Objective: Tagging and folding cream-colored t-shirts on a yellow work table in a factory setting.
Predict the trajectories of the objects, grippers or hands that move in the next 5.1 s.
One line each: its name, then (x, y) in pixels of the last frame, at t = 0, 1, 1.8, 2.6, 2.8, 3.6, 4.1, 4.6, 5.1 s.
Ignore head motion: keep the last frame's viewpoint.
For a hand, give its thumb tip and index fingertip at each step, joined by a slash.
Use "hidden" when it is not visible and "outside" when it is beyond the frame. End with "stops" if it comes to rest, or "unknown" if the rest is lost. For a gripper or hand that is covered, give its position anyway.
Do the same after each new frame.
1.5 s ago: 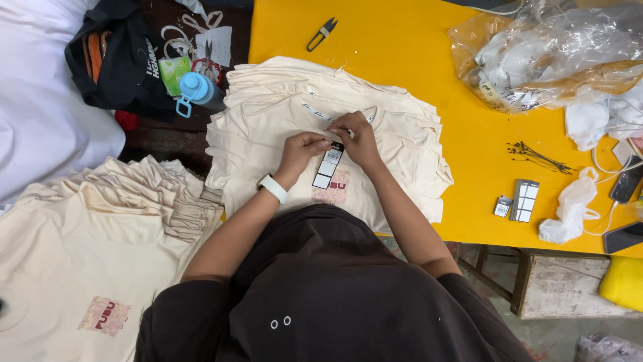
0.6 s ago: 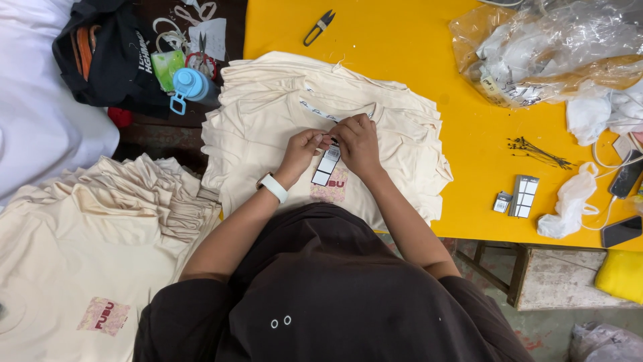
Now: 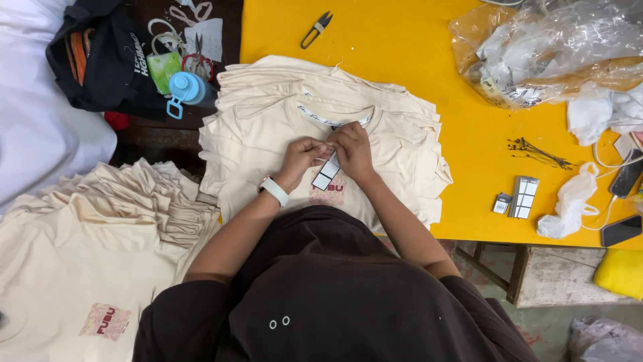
black thread snips: (316, 30) (319, 87) (326, 118) (315, 106) (315, 106) (330, 119) (333, 114) stops
left hand: (326, 147)/(328, 145) (323, 88)/(317, 86) (325, 119)/(318, 119) (320, 114)/(314, 106) (320, 115)/(313, 107) (329, 121)/(324, 118) (336, 139)/(327, 116) (335, 138)/(326, 116) (332, 130)/(331, 113)
right hand: (328, 139)/(327, 143) (322, 120)/(323, 116) (341, 110)/(340, 114) (332, 125)/(333, 126) (336, 126)/(336, 123) (356, 118)/(354, 116) (347, 131)/(346, 128) (346, 131)/(347, 130) (339, 139)/(343, 122)

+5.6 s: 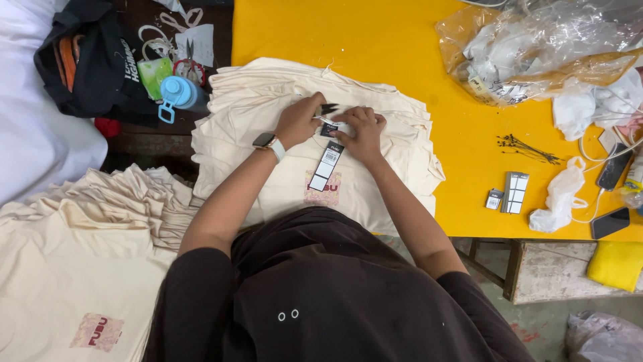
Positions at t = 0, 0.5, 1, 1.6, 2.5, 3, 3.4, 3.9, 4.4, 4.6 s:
black thread snips: (327, 109) (327, 116) (331, 118) (333, 116) (299, 42) stops
left hand: (321, 122)/(324, 105) (325, 119)/(325, 112) (330, 120)/(329, 115) (334, 118)/(329, 115) (286, 55)/(292, 42) (298, 77)/(301, 69) (298, 130)/(299, 122) (357, 119)/(358, 116) (362, 122)/(362, 120) (364, 121)/(362, 120)
right hand: (331, 133)/(334, 120) (334, 128)/(337, 123) (336, 129)/(336, 123) (339, 128)/(337, 124) (396, 123)/(390, 103) (392, 120)/(394, 113) (367, 114)/(372, 96) (381, 115)/(378, 109) (368, 130)/(380, 111) (367, 130)/(379, 110)

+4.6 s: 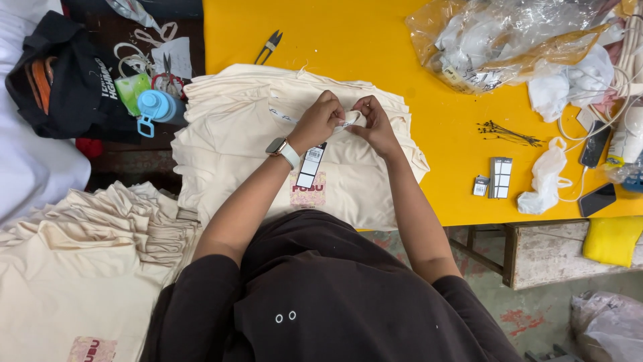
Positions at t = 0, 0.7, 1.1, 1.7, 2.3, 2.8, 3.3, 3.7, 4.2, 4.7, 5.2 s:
black thread snips: (268, 48) (268, 48) (268, 48) (268, 48) (280, 44) (337, 112) (345, 114) (339, 103) (324, 90) (342, 111) (323, 90)
left hand: (342, 119)/(340, 118) (339, 114)/(337, 111) (342, 115)/(339, 111) (345, 118)/(342, 112) (278, 50)/(264, 36) (337, 115)/(333, 111) (344, 117)/(339, 112) (345, 115)/(340, 103) (337, 97)/(332, 88) (344, 115)/(338, 109) (331, 90)/(325, 88)
right hand: (346, 127)/(356, 107) (344, 127)/(359, 104) (345, 125)/(360, 104) (346, 123)/(360, 102) (350, 118)/(366, 101) (349, 119)/(362, 98) (348, 121)/(361, 100) (348, 121)/(361, 101) (348, 116)/(362, 98) (348, 120)/(360, 100) (352, 113)/(365, 97)

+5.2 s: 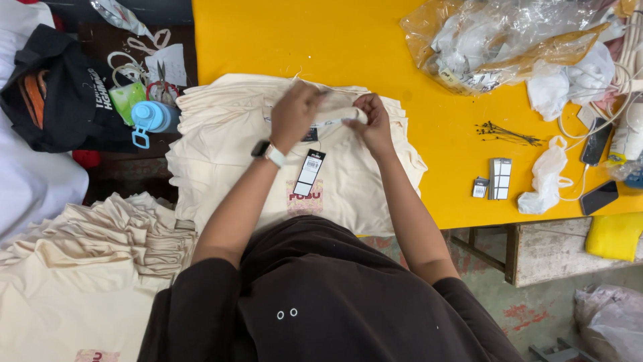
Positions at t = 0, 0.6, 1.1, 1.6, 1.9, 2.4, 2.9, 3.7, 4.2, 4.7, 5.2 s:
black thread snips: (314, 97) (285, 48) stops
cream FUBU t-shirt: (301, 175) (311, 162) (312, 143) (318, 152) (258, 195) (159, 197) (229, 302) (79, 267) stops
long black-and-white hang tag: (308, 173) (308, 173) (308, 173) (323, 209) hidden hidden hidden outside hidden hidden hidden
cream FUBU t-shirt: hidden hidden hidden (318, 180) (318, 180) (318, 180) (318, 180) (318, 180) (318, 180) (306, 186) (309, 187)
left hand: (323, 97)/(317, 95) (235, 115)/(236, 108) (217, 245)/(208, 241) (194, 319)/(175, 330) outside outside outside outside (237, 283)/(235, 269) (312, 212)/(309, 203) (449, 224)/(445, 219)
right hand: (344, 119)/(357, 103) (410, 227)/(415, 231) (413, 238)/(418, 222) (477, 213)/(483, 205) (442, 209)/(439, 199) (331, 240)/(319, 240) (276, 308)/(279, 312) (210, 280)/(205, 276) (346, 262)/(349, 245) (455, 200)/(467, 193) (480, 201)/(491, 198)

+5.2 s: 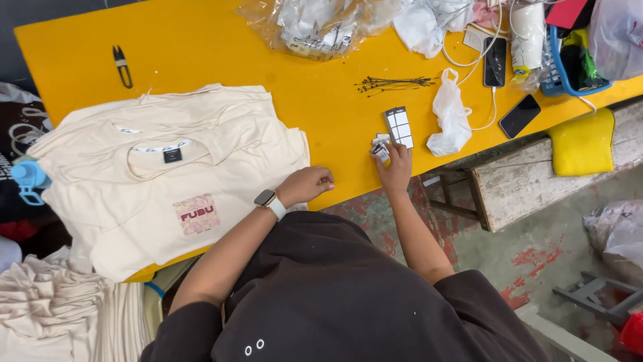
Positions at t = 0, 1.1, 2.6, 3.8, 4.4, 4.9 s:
long black-and-white hang tag: (399, 128) (409, 126) (334, 164) (305, 155) (161, 225) (62, 280)
small barcode tag: (380, 152) (349, 150) (337, 149) (322, 141) (213, 179) (155, 208)
thin black tag fastener string: hidden hidden (422, 82) (337, 120) (234, 164) (175, 193)
left hand: (332, 185)/(332, 182) (347, 149)/(344, 151) (336, 152)/(334, 139) (321, 141)/(324, 132) (220, 171)/(216, 159) (173, 202)/(169, 192)
right hand: (374, 154)/(383, 147) (404, 113)/(410, 116) (423, 87)/(428, 83) (328, 126)/(330, 113) (237, 163)/(235, 162) (177, 193)/(177, 197)

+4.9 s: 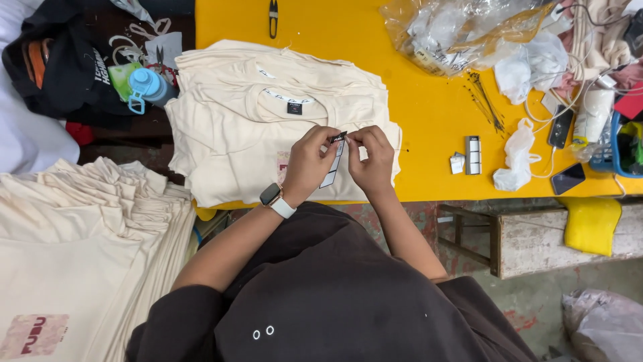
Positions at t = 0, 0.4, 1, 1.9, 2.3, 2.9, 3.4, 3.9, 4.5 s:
long black-and-white hang tag: (333, 161) hidden hidden (300, 41) (300, 41) (300, 41) (300, 41) (300, 41) hidden
thin black tag fastener string: (345, 136) hidden hidden (319, 162) (334, 165) (328, 162) (328, 156) (322, 147) (316, 137)
left hand: (336, 143)/(339, 133) (312, 154)/(316, 148) (314, 147)/(308, 152) (296, 113)/(296, 113) (299, 111)/(296, 114) (295, 106)/(293, 109) (308, 132)/(308, 134) (331, 156)/(339, 155) (311, 156)/(319, 134)
right hand: (348, 136)/(348, 139) (322, 151)/(324, 139) (309, 151)/(302, 148) (313, 109)/(312, 99) (312, 118)/(313, 111) (315, 113)/(315, 112) (311, 119)/(310, 108) (301, 113)/(300, 98) (282, 105)/(280, 97)

